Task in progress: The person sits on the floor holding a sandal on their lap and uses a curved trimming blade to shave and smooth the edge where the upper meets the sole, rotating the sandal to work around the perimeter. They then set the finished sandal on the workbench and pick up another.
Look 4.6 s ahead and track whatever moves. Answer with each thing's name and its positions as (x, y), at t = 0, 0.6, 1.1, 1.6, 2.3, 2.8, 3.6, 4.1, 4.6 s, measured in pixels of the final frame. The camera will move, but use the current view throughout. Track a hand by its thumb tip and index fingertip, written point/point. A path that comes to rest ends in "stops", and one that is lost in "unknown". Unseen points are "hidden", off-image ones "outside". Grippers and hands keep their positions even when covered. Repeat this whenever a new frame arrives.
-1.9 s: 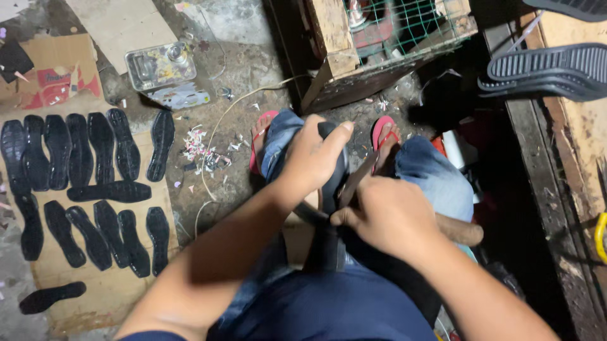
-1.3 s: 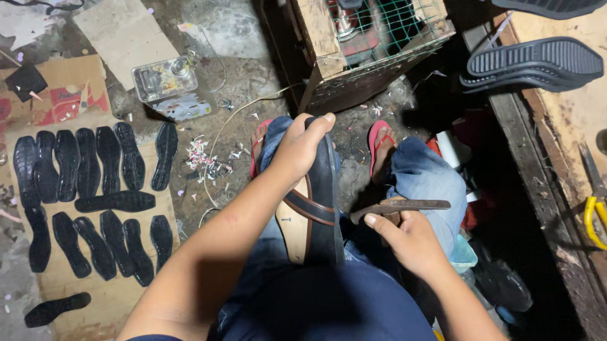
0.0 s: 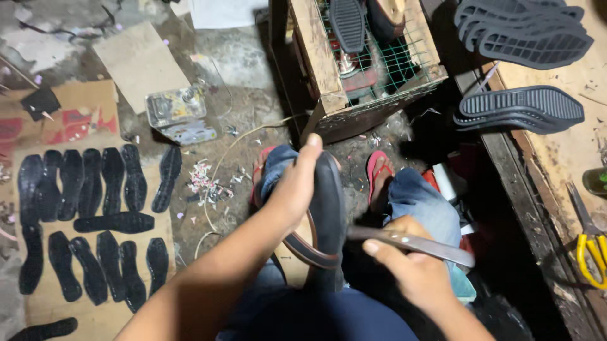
black shoe with brown strap on a last: (321, 223) (355, 259) (378, 281) (375, 276) (348, 250) (342, 244) (323, 229) (324, 230) (328, 230)
cobbler's hammer with wooden handle: (408, 242) (450, 277) (463, 284) outside (482, 257) (423, 213) (388, 221) (387, 217) (382, 217)
left hand: (311, 145)/(333, 174) (355, 197)/(368, 220) (403, 324)/(386, 240) (384, 302)/(399, 248) (379, 189)/(370, 167) (367, 172)/(361, 178) (342, 160)/(338, 165) (343, 150)/(341, 165) (363, 182)/(349, 162)
right hand: (370, 248)/(380, 244) (391, 271)/(427, 277) (426, 304)/(449, 296) (394, 323)/(426, 333) (430, 254)/(438, 236) (377, 214)/(393, 197) (353, 222)/(362, 208) (356, 215)/(364, 202) (355, 206)/(360, 198)

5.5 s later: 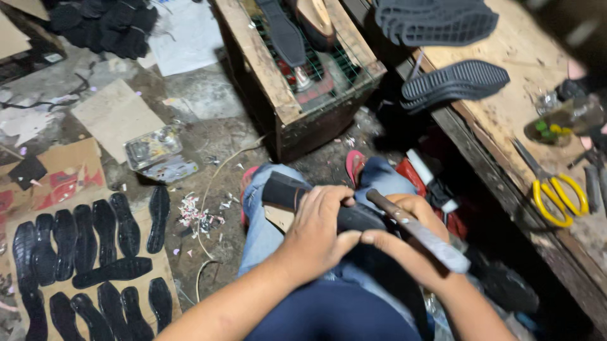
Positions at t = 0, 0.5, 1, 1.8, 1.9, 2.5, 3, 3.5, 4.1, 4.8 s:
black shoe with brown strap on a last: (343, 217) (333, 217) (331, 216) (325, 219) (325, 220) (328, 219) (336, 199) (334, 195) (336, 196) (345, 198)
cobbler's hammer with wooden handle: (410, 225) (447, 238) (423, 218) (365, 177) (361, 175) (348, 170) (390, 222) (343, 187) (396, 199) (501, 300)
left hand: (360, 236)/(352, 191) (336, 244)/(326, 197) (340, 244)/(324, 200) (295, 181)/(281, 177) (295, 181)/(282, 176) (295, 174)/(285, 172) (305, 196)/(292, 178) (304, 192)/(290, 178) (302, 193)/(291, 178) (321, 215)/(323, 184)
right hand: (372, 238)/(395, 212) (427, 240)/(428, 241) (390, 235)/(397, 233) (344, 205)/(350, 202) (340, 204)/(348, 199) (328, 204)/(337, 199) (369, 265)/(371, 256) (357, 233)/(373, 232) (395, 265)/(406, 246) (456, 266)/(442, 263)

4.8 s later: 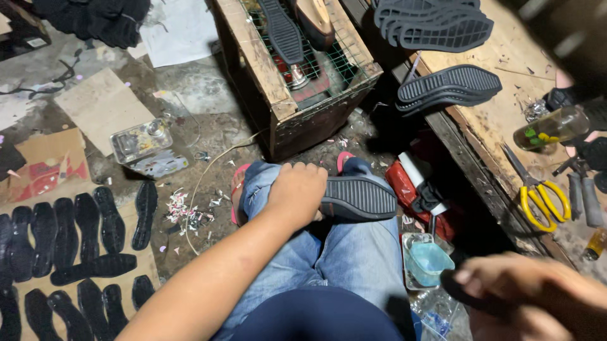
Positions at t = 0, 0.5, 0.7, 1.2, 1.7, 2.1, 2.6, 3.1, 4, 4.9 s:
black shoe with brown strap on a last: (340, 198) (340, 199) (339, 199) (352, 202) (353, 205) (352, 204) (351, 203) (350, 198) (332, 197) (321, 242)
cobbler's hammer with wooden handle: (493, 303) (548, 304) (364, 204) (457, 238) (415, 210) (424, 217) (518, 227) (376, 211) (362, 180) (436, 265)
left hand: (315, 214)/(318, 183) (314, 216)/(320, 185) (318, 218)/(322, 185) (336, 223)/(344, 186) (338, 223)/(377, 182) (336, 224)/(376, 183) (336, 223)/(373, 179) (334, 223)/(364, 168) (304, 213)/(300, 177) (310, 188)/(301, 201)
right hand: (450, 269)/(436, 265) (446, 277)/(435, 248) (369, 247)/(382, 229) (383, 255)/(398, 249) (410, 256)/(419, 253) (418, 263)/(421, 271) (452, 276)/(450, 267) (384, 262)/(403, 261) (355, 240)/(362, 198) (419, 293)/(426, 276)

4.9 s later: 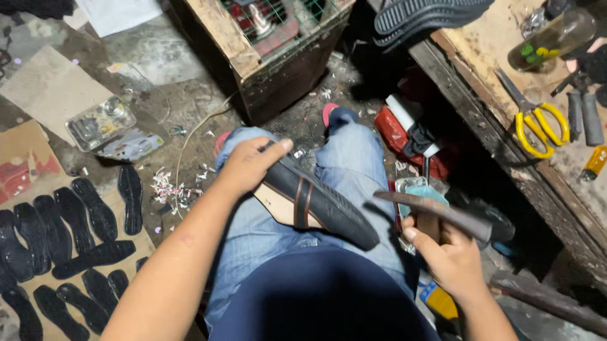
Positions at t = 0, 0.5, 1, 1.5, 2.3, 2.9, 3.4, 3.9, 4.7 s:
cobbler's hammer with wooden handle: (429, 207) (407, 258) (397, 252) (403, 263) (396, 240) (367, 199) (399, 255) (398, 259) (380, 222)
right hand: (413, 237)/(419, 219) (380, 257)/(395, 247) (368, 243)/(384, 243) (375, 246)/(390, 247) (374, 239)/(381, 226) (350, 204)/(360, 197) (372, 245)/(387, 245) (372, 248)/(392, 251) (362, 232)/(369, 216)

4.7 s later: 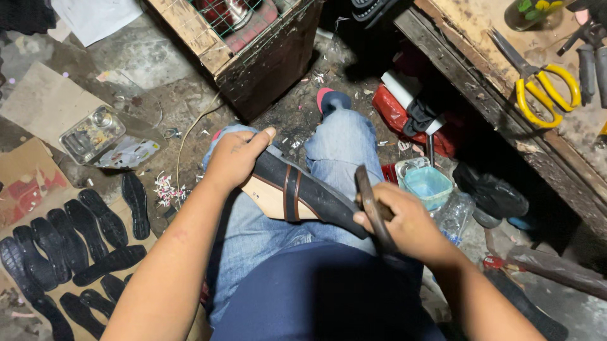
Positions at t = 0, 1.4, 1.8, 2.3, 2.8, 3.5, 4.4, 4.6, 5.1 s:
black shoe with brown strap on a last: (298, 193) (303, 198) (296, 198) (288, 200) (290, 202) (290, 199) (314, 210) (309, 206) (304, 208)
cobbler's hammer with wooden handle: (373, 210) (401, 243) (360, 216) (348, 217) (361, 227) (323, 178) (385, 217) (414, 224) (375, 214)
left hand: (271, 133)/(262, 157) (273, 140)/(266, 157) (274, 141)/(265, 154) (267, 146)/(254, 158) (268, 149)/(253, 164) (269, 146)/(257, 158) (299, 164)/(267, 148) (289, 150)/(259, 143) (285, 154)/(254, 144)
right hand: (354, 222)/(361, 204) (375, 243)/(380, 236) (337, 219)/(355, 219) (325, 219)/(346, 216) (339, 224)/(362, 223) (307, 186)/(330, 179) (362, 227)/(373, 214) (388, 226)/(395, 227) (355, 229)/(370, 211)

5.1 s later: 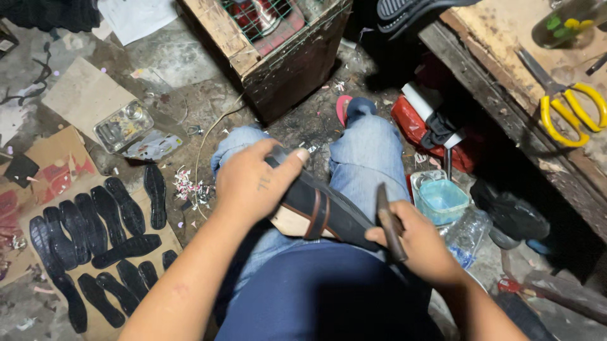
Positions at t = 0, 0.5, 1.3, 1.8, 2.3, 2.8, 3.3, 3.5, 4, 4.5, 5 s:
black shoe with brown strap on a last: (320, 210) (310, 209) (305, 204) (304, 205) (318, 208) (328, 210) (315, 204) stops
cobbler's hammer with wooden handle: (389, 223) (399, 253) (371, 227) (365, 223) (401, 238) (387, 225) (389, 239) (364, 215) (360, 199) (362, 185) (351, 150)
left hand: (305, 156)/(276, 145) (281, 154)/(272, 165) (281, 149)/(274, 163) (282, 151)/(273, 163) (297, 154)/(281, 154) (314, 160)/(289, 148) (296, 150)/(277, 143) (289, 150)/(279, 155) stops
right hand: (367, 236)/(383, 220) (375, 258)/(390, 253) (351, 229)/(372, 226) (351, 226)/(371, 223) (382, 238)/(384, 227) (367, 230)/(376, 213) (363, 242)/(370, 235) (336, 215)/(355, 214) (337, 208)/(354, 207) (338, 200)/(347, 199) (326, 181)/(343, 185)

